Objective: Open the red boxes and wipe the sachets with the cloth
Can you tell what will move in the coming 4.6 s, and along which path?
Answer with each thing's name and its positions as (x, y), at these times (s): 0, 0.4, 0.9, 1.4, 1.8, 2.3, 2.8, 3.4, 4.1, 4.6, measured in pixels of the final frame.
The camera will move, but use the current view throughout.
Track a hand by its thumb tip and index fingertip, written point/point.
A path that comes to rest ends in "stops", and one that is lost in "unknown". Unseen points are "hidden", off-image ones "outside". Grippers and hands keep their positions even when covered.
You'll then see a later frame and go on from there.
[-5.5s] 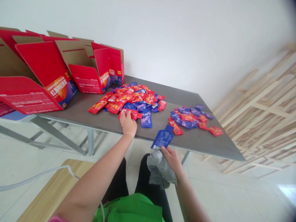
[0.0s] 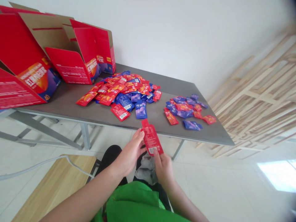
grey cloth: (147, 170) (167, 153) (146, 172) (181, 152) (185, 137) (158, 159) (159, 147) (150, 167) (150, 159) (151, 167)
red sachet: (152, 139) (146, 142) (148, 135) (188, 118) (178, 119) stops
red sachet: (120, 112) (120, 112) (120, 112) (120, 112) (120, 112) (120, 116) (127, 132) (143, 147) (150, 140) (151, 148)
left hand: (144, 131)/(150, 131) (145, 133)/(149, 134) (144, 127)/(147, 127) (146, 134)/(151, 134) (142, 130)/(144, 127) (131, 128)/(129, 121) (119, 136)/(123, 134) (137, 149)/(139, 146) (140, 157)/(148, 149) (142, 155)/(147, 160)
right hand: (151, 152)/(148, 157) (175, 145)/(173, 142) (155, 154)/(150, 162) (187, 129)/(186, 134) (181, 125)/(184, 126) (170, 135)/(166, 136) (164, 147)/(166, 141) (161, 136)/(158, 136) (161, 138)/(152, 140) (158, 145)/(151, 149)

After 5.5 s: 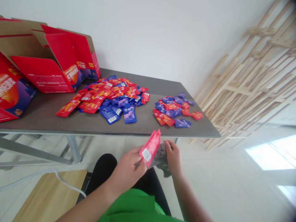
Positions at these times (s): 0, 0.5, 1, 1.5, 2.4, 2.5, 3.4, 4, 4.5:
grey cloth: (161, 158) (160, 157) (155, 157) (160, 149) (150, 177) (151, 181) (152, 147) (161, 158) (164, 148)
red sachet: (151, 148) (160, 113) stops
blue sachet: (129, 115) (129, 115) (129, 110) (137, 129) (144, 149) (147, 152) (146, 166) (177, 128) (180, 124)
left hand: (144, 159)/(148, 167) (167, 122)/(166, 118) (138, 119)/(132, 110) (129, 130)/(139, 126) (145, 162)/(147, 147) (146, 167)/(147, 148) (141, 175)/(147, 170) (134, 159)/(140, 165) (136, 147)/(137, 138)
right hand: (165, 141)/(162, 142) (172, 143)/(168, 143) (165, 141)/(161, 142) (175, 144)/(174, 138) (146, 146)/(144, 144) (148, 145)/(144, 147) (152, 143)/(150, 144) (183, 123)/(179, 125) (173, 125)/(167, 130)

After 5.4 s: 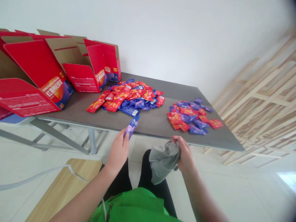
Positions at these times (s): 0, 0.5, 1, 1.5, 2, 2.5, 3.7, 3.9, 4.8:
grey cloth: (164, 160) (153, 169) (153, 160) (160, 182) (174, 160) hidden (161, 165) (164, 163) (151, 171)
blue sachet: (132, 126) (149, 157) (154, 145) (163, 155) (152, 155) (170, 161) (166, 122) stops
blue sachet: (131, 111) (131, 111) (131, 111) (131, 111) (131, 111) (131, 111) (130, 118) (135, 130) (147, 156)
left hand: (128, 133)/(131, 129) (146, 155)/(150, 154) (145, 151)/(146, 156) (156, 174)/(157, 154) (146, 160)/(152, 156) (159, 163)/(167, 160) (132, 124)/(133, 119) (128, 129)/(132, 126) (143, 155)/(147, 154)
right hand: (178, 137)/(174, 138) (156, 140)/(153, 140) (148, 169)/(143, 171) (164, 147)/(156, 147) (185, 149)/(183, 146) (176, 145)/(172, 151) (170, 147)/(166, 152) (179, 145)/(174, 147) (154, 148)/(151, 152)

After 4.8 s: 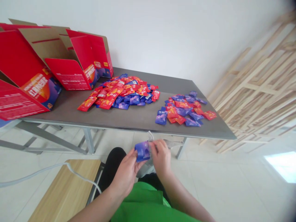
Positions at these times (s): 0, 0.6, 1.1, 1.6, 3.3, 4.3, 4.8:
grey cloth: (149, 165) (150, 173) (161, 156) (161, 164) (153, 149) (113, 149) (134, 158)
blue sachet: (143, 151) (156, 150) (149, 149) (154, 150) (161, 115) hidden hidden
blue sachet: hidden hidden hidden hidden hidden (132, 114) (143, 126)
left hand: (140, 150)/(144, 149) (148, 163)/(152, 156) (144, 158)/(149, 162) (151, 167)/(158, 166) (145, 144)/(147, 136) (104, 141)/(108, 136) (133, 149)/(138, 146)
right hand: (151, 143)/(148, 147) (160, 141)/(152, 146) (166, 156)/(162, 159) (169, 141)/(159, 146) (158, 120)/(158, 114) (136, 114)/(138, 119) (149, 129)/(151, 135)

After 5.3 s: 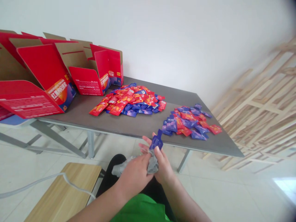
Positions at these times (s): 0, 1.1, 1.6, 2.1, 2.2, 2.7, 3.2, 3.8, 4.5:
grey cloth: (138, 165) (134, 173) (130, 170) (127, 171) (127, 168) (152, 154) (136, 178) (145, 156) (153, 179)
blue sachet: (156, 143) (184, 115) hidden hidden hidden hidden hidden hidden hidden
blue sachet: hidden hidden hidden hidden (163, 111) (149, 133) (143, 150) (156, 136) (162, 145)
left hand: (151, 168)/(153, 163) (135, 165)/(137, 161) (131, 161)/(132, 158) (129, 157)/(126, 153) (127, 151)/(123, 148) (152, 159)/(158, 156) (145, 149)/(147, 151) (158, 150)/(159, 147) (151, 170)/(157, 167)
right hand: (157, 146)/(154, 135) (179, 115)/(188, 111) (157, 106)/(159, 105) unknown

